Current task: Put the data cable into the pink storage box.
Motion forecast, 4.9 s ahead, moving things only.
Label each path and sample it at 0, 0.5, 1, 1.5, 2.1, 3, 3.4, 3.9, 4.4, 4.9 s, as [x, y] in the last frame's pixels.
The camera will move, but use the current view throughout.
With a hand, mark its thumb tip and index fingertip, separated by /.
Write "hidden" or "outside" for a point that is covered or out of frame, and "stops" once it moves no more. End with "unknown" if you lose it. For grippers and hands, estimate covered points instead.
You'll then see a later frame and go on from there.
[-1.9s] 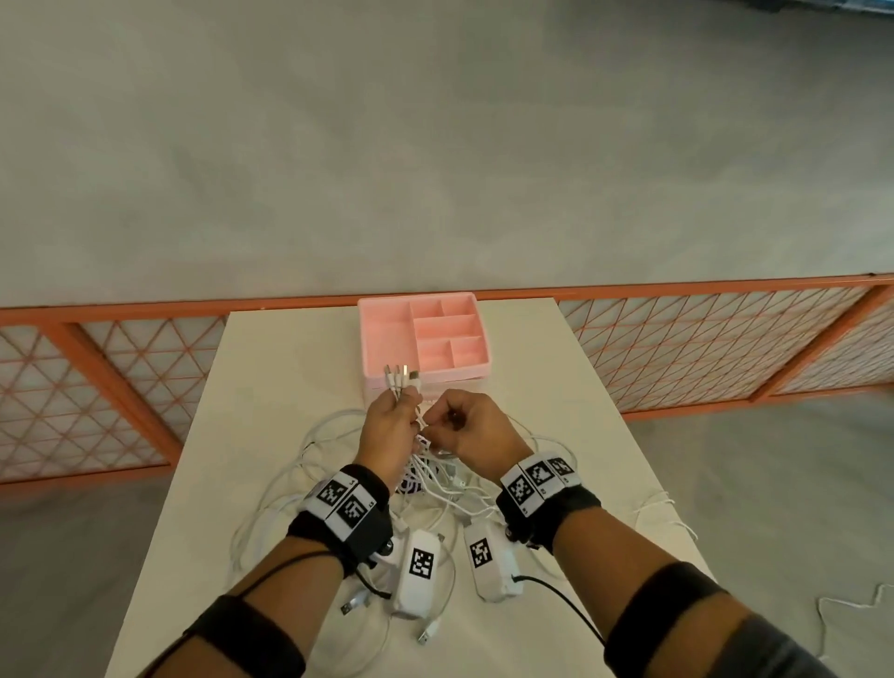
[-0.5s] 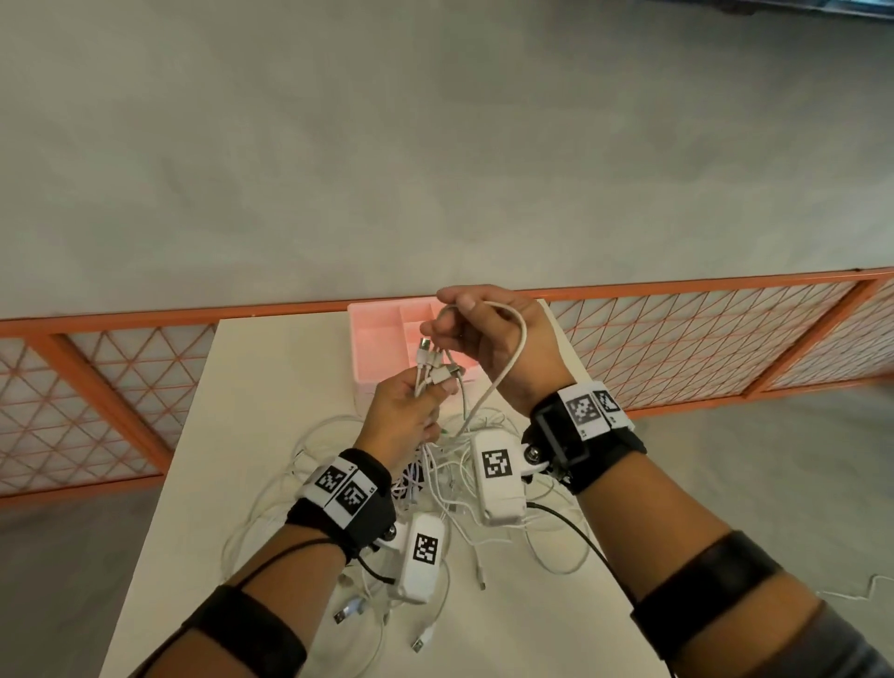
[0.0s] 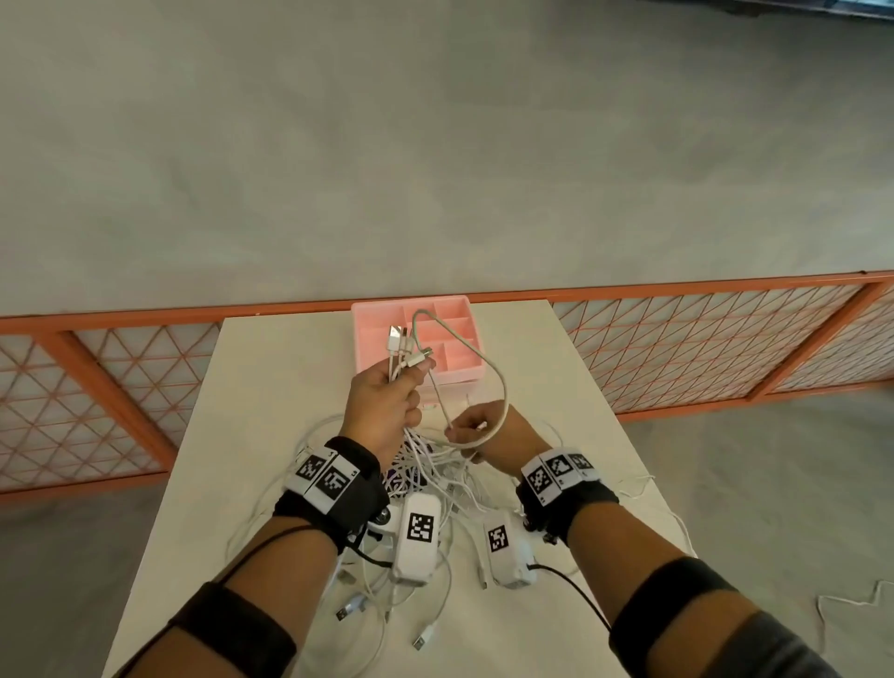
bunch of white data cables: [419, 447] [433, 452] [431, 441] [403, 425] [414, 426] [426, 428] [429, 440] [408, 431] [394, 458] [384, 462]
left hand: [428, 366]/[428, 363] [447, 373]/[455, 368] [442, 363]/[444, 358] [393, 335]/[401, 330] [416, 333]/[421, 330] [422, 354]/[434, 335] [440, 371]/[449, 376] [405, 372]/[406, 365] [374, 389]/[380, 382] [357, 378]/[373, 386]
right hand: [453, 436]/[454, 443] [456, 339]/[460, 347] [451, 363]/[445, 366] [490, 426]/[477, 412] [490, 401]/[480, 396] [454, 337]/[449, 343] [453, 342]/[449, 354] [486, 344]/[482, 363] [566, 337]/[553, 345] [714, 509]/[716, 470]

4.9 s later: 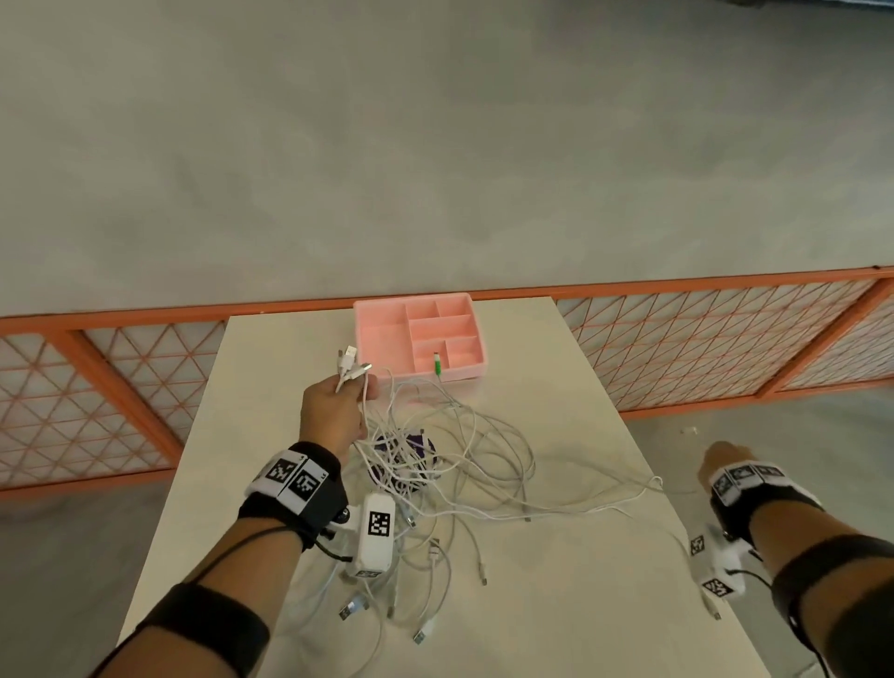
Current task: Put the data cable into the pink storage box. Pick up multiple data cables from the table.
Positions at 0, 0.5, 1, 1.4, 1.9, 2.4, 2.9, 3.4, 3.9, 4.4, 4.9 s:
bunch of white data cables: [384, 459] [363, 456] [408, 409] [393, 404] [453, 473] [439, 476] [451, 479] [445, 471] [455, 486] [416, 408] [431, 438]
left hand: [357, 375]/[373, 383] [309, 381]/[333, 379] [384, 326]/[391, 343] [313, 307]/[328, 330] [436, 377]/[432, 405] [423, 382]/[427, 399] [456, 382]/[461, 410] [458, 411]/[465, 428] [464, 406]/[469, 432] [325, 305]/[347, 329] [378, 341]/[389, 369]
right hand: [716, 507]/[719, 468] [679, 500]/[702, 462] [400, 430]/[421, 437] [553, 471]/[580, 498] [709, 430]/[721, 443] [669, 550]/[678, 525] [526, 399]/[524, 390] [448, 386]/[435, 392] [459, 376]/[441, 371] [531, 473]/[547, 498] [738, 444]/[756, 469]

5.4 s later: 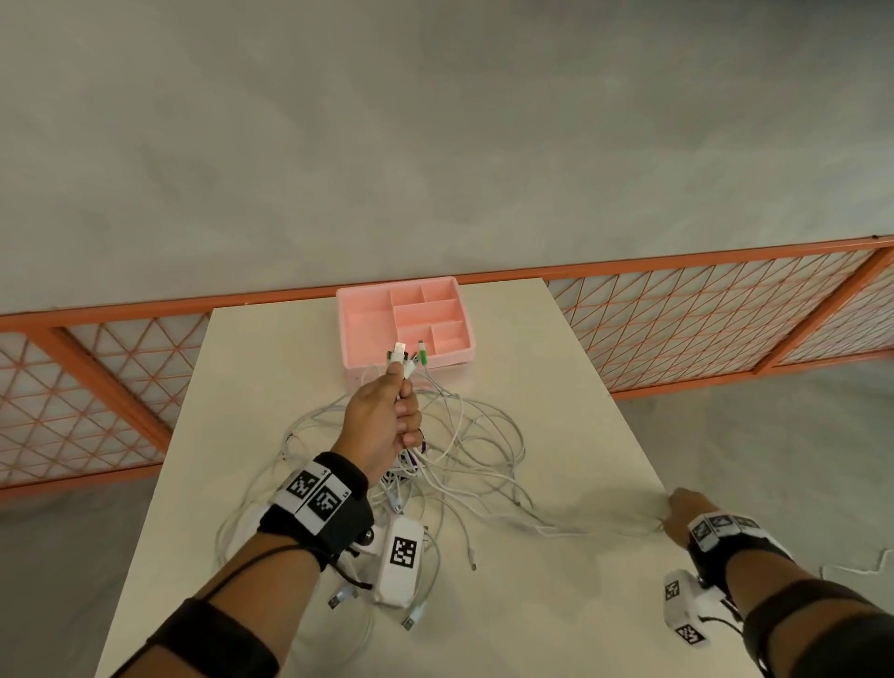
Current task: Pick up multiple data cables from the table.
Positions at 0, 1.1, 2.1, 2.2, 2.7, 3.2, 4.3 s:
bunch of white data cables: [425, 471] [430, 498] [365, 487] [364, 486] [397, 451] [390, 461] [408, 451]
left hand: [396, 365]/[406, 394] [429, 453]/[442, 463] [325, 400]/[332, 420] [327, 395]/[335, 417] [380, 353]/[399, 363] [370, 366]/[385, 378] [391, 355]/[412, 368]
right hand: [662, 525]/[676, 511] [425, 404]/[407, 410] [455, 450]/[432, 448] [436, 471]/[432, 463] [421, 296]/[419, 306] [555, 152]/[545, 167] [438, 418]/[405, 427]

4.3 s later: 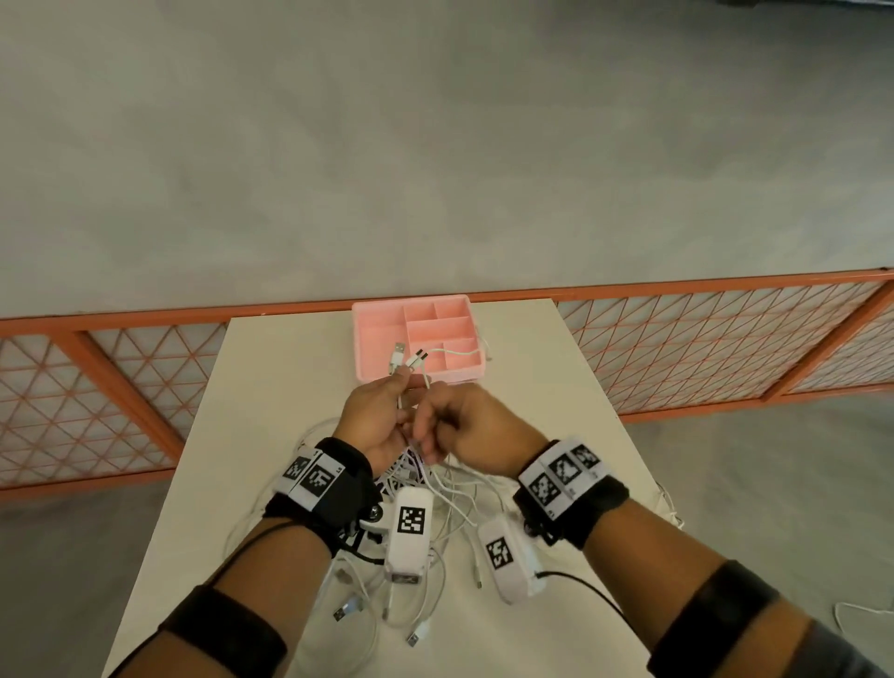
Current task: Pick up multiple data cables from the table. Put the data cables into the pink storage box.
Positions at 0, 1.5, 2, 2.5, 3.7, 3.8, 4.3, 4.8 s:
bunch of white data cables: [422, 464] [407, 474] [435, 476] [414, 439] [436, 462] [444, 464] [448, 463] [445, 421]
left hand: [408, 369]/[428, 383] [384, 385]/[402, 398] [424, 407]/[440, 423] [367, 382]/[386, 379] [426, 375]/[439, 387] [446, 379]/[456, 391] [449, 399]/[463, 409] [393, 357]/[407, 364]
right hand: [452, 432]/[420, 439] [538, 453]/[520, 430] [471, 401]/[476, 411] [465, 508]/[467, 506] [472, 377]/[470, 365] [443, 352]/[441, 330] [445, 367]/[423, 345] [450, 438]/[472, 461]

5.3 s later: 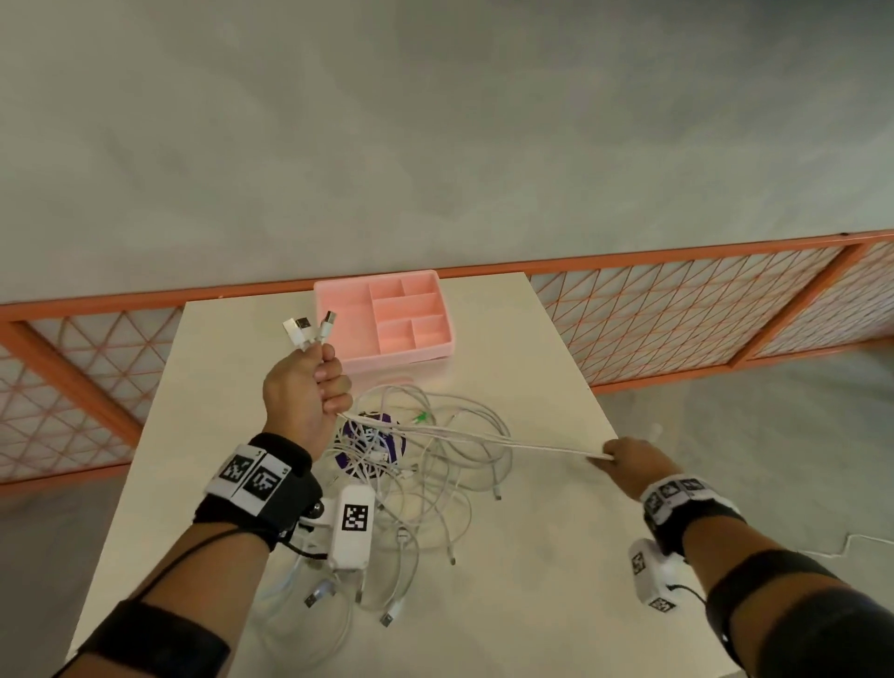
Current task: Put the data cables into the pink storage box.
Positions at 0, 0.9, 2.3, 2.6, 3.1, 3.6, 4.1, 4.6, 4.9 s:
bunch of white data cables: [398, 428] [359, 494] [315, 488] [344, 437] [375, 439] [371, 447] [374, 449] [379, 442] [381, 452]
left hand: [314, 347]/[324, 358] [322, 415]/[330, 426] [273, 415]/[288, 426] [297, 357]/[312, 368] [349, 350]/[363, 363] [361, 366]/[380, 375] [356, 363]/[372, 380] [366, 364]/[381, 396] [383, 377]/[398, 397]
right hand: [589, 456]/[613, 476] [593, 459]/[595, 444] [368, 405]/[373, 407] [411, 178]/[413, 185] [391, 291]/[392, 299] [379, 347]/[384, 346] [377, 387]/[364, 378] [380, 356]/[389, 322] [386, 356]/[366, 351]

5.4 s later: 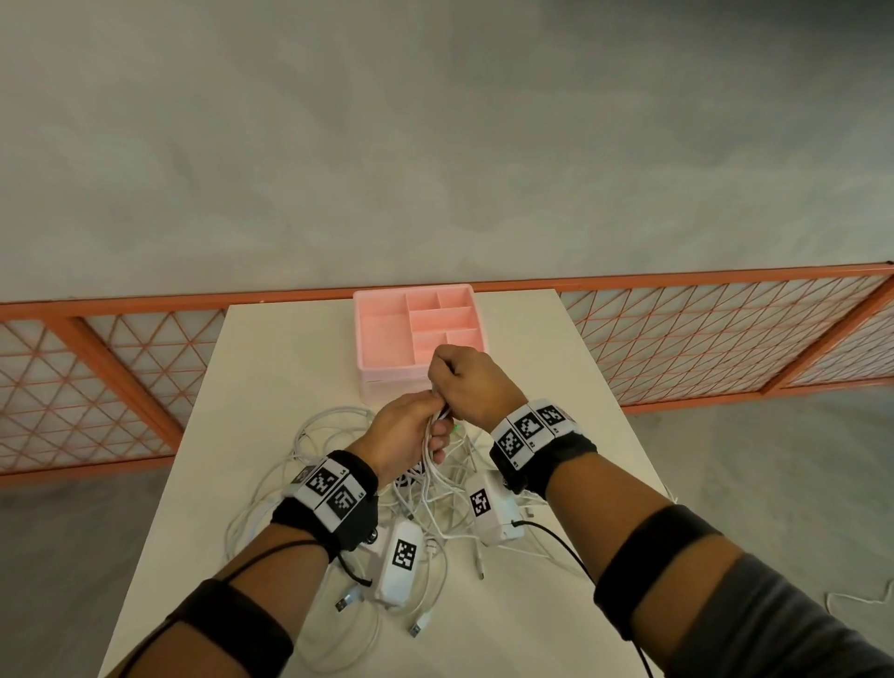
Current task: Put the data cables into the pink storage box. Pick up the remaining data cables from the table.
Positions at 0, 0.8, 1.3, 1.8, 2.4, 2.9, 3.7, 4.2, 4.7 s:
bunch of white data cables: [429, 461] [395, 456] [416, 451] [411, 457] [399, 467] [422, 451] [412, 448] [412, 466] [425, 464]
left hand: [447, 398]/[444, 415] [358, 351]/[372, 371] [416, 358]/[429, 367] [411, 369]/[422, 377] [383, 372]/[401, 385] [425, 357]/[438, 367] [399, 352]/[415, 359] [413, 379]/[426, 390] [437, 383]/[446, 396]
right hand: [435, 363]/[438, 385] [478, 458]/[490, 478] [460, 382]/[441, 354] [489, 348]/[480, 341] [517, 352]/[501, 360] [475, 337]/[462, 350] [477, 382]/[461, 395] [545, 253]/[531, 260] [459, 389]/[464, 397]

